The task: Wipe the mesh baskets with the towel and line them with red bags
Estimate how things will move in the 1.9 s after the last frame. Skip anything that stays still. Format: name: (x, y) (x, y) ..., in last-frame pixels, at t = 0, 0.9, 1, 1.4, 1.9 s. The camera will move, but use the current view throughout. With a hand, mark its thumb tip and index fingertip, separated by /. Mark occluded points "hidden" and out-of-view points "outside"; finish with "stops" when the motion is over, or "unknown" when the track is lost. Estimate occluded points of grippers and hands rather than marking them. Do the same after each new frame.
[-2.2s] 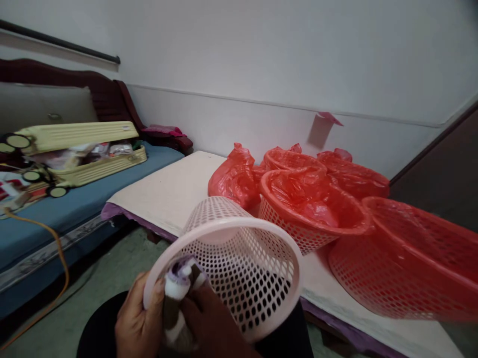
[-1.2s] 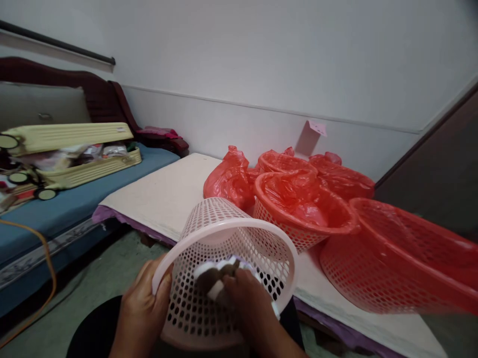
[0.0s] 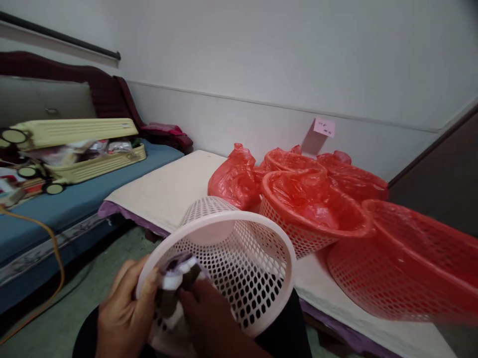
pale pink mesh basket: (218, 271) (226, 271) (228, 272) (216, 264) (209, 268)
brown and white striped towel: (176, 286) (246, 256) (246, 260) (204, 295) (274, 289)
left hand: (156, 272)/(157, 260) (175, 279)/(177, 263) (176, 280)/(179, 263) (158, 264)/(158, 252) (156, 262)/(156, 251)
right hand: (178, 310)/(176, 292) (222, 245)/(219, 237) (221, 251)/(216, 243) (221, 327)/(212, 304) (286, 294)/(294, 281)

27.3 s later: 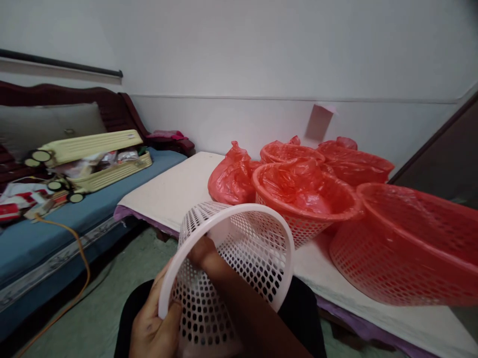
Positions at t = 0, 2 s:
pale pink mesh basket: (226, 271) (224, 280)
right hand: (186, 249)/(185, 245) (203, 270)/(189, 267)

